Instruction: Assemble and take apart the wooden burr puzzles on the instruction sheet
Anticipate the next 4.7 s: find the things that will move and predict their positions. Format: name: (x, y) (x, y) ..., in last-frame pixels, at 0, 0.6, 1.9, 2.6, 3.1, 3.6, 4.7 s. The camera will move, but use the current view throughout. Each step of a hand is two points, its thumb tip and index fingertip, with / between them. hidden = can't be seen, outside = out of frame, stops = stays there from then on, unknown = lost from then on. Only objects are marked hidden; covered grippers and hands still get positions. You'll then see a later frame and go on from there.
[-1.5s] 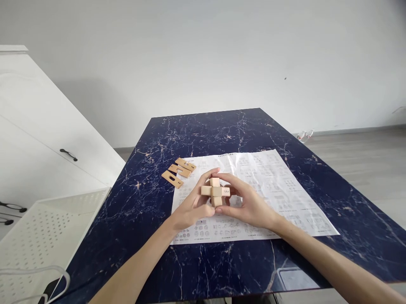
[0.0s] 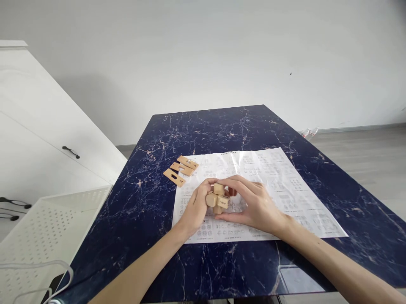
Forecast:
notched wooden block with logo: (218, 198) (223, 192) (224, 181) hidden hidden hidden (223, 189)
notched pale wooden block: (211, 200) (217, 194) (202, 179) (228, 180) (230, 177) (231, 179) (213, 180)
notched pale wooden block: (223, 202) (233, 194) (211, 180) (220, 185) (220, 180) (221, 183) (232, 175)
left hand: (212, 183)/(223, 183) (220, 181)/(231, 183) (195, 166)/(213, 186) (217, 179)/(221, 194) (222, 183)/(220, 190) (220, 183)/(220, 191) (218, 185)/(210, 190)
right hand: (216, 212)/(216, 183) (222, 202)/(221, 179) (220, 190)/(226, 175) (230, 179)/(231, 192) (224, 188)/(228, 204) (228, 186)/(233, 207) (228, 181)/(247, 196)

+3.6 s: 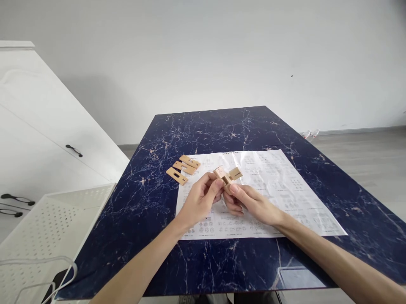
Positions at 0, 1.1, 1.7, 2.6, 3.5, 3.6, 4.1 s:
notched wooden block with logo: hidden (225, 186) (225, 186) (222, 185) (200, 188) (197, 188) (184, 189)
notched pale wooden block: (233, 176) (216, 178) (216, 183) (218, 183) (193, 189) (190, 189) (178, 192)
notched pale wooden block: (224, 179) (234, 173) (230, 178) (231, 178) (207, 183) (204, 183) (191, 186)
left hand: (223, 180)/(222, 188) (220, 182)/(212, 188) (220, 190)/(214, 187) (226, 193)/(226, 174) (207, 186)/(210, 182) (203, 187)/(209, 181) (217, 194)/(226, 196)
right hand: (230, 183)/(235, 204) (230, 179)/(248, 194) (231, 184)/(243, 192) (232, 185)/(244, 196) (225, 192)/(228, 195) (226, 192)/(228, 195) (226, 191)/(231, 196)

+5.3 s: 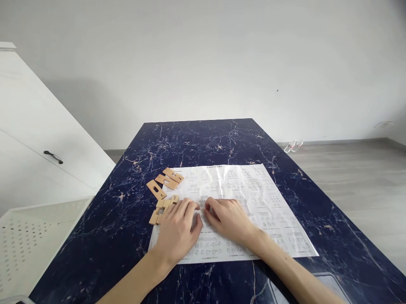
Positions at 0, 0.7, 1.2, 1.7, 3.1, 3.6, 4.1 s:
left hand: (196, 213)/(199, 213) (204, 222)/(206, 223) (204, 228)/(207, 226) (206, 229)/(210, 226) stops
right hand: (209, 209)/(211, 213) (212, 212)/(212, 215) (213, 213)/(213, 218) stops

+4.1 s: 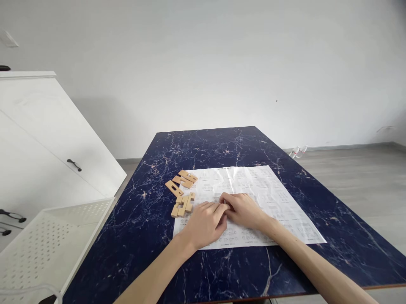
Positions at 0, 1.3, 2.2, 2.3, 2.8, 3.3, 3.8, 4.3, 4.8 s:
flat wooden piece with oval slot: (174, 188) hidden (183, 189) (183, 189) (183, 190) (183, 190) hidden hidden hidden
left hand: (224, 216)/(228, 214) (183, 174)/(184, 170) (182, 171)/(187, 168) (185, 172)/(191, 171) (185, 175)/(188, 178) (185, 176)/(184, 179) (186, 175)/(183, 182) (187, 175)/(182, 183) (186, 174)/(179, 187)

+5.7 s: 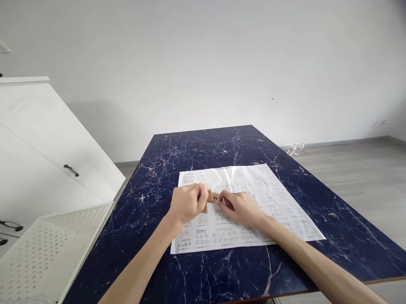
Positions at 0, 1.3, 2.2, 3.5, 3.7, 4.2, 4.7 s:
flat wooden piece with oval slot: (208, 198) (224, 197) (230, 178) (234, 173) (231, 170) (227, 172) (225, 174)
flat slotted wooden piece with logo: (216, 198) (215, 195) (218, 197) (217, 185) stops
left hand: (204, 186)/(200, 203) (217, 196)/(214, 198) (216, 196)/(214, 191) (215, 186)/(213, 187) (212, 184)/(212, 186) stops
right hand: (221, 203)/(222, 205) (230, 183)/(232, 195) (240, 174)/(240, 183) (239, 174)/(239, 175) (237, 176)/(240, 181) (231, 181)/(234, 184) (230, 184)/(232, 185)

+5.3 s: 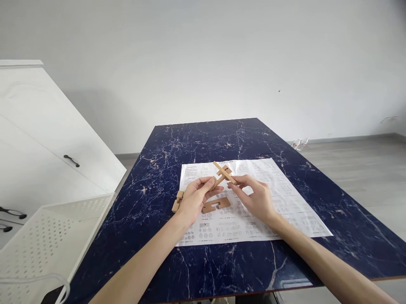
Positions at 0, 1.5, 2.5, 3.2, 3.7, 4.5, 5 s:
flat wooden piece with oval slot: (225, 173) (224, 176) (220, 179) (215, 176) (215, 174) (221, 203) (212, 197)
flat wooden piece with side notch: (216, 204) (216, 204) (216, 204) (216, 204) (218, 207) (242, 176) (237, 175)
flat slotted wooden piece with logo: (219, 178) (223, 180) (227, 179) (218, 172) (219, 171) (221, 193) (216, 195)
left hand: (214, 180)/(217, 181) (221, 182)/(217, 182) (221, 182)/(219, 183) (214, 175)/(214, 174) (211, 174)/(213, 172) (219, 181)/(219, 180) (213, 175)/(215, 180)
right hand: (231, 185)/(230, 183) (227, 186)/(230, 199) (225, 187)/(223, 197) (223, 189)/(220, 184) (217, 212)/(221, 205) (242, 169)/(238, 177) (240, 171)/(241, 182)

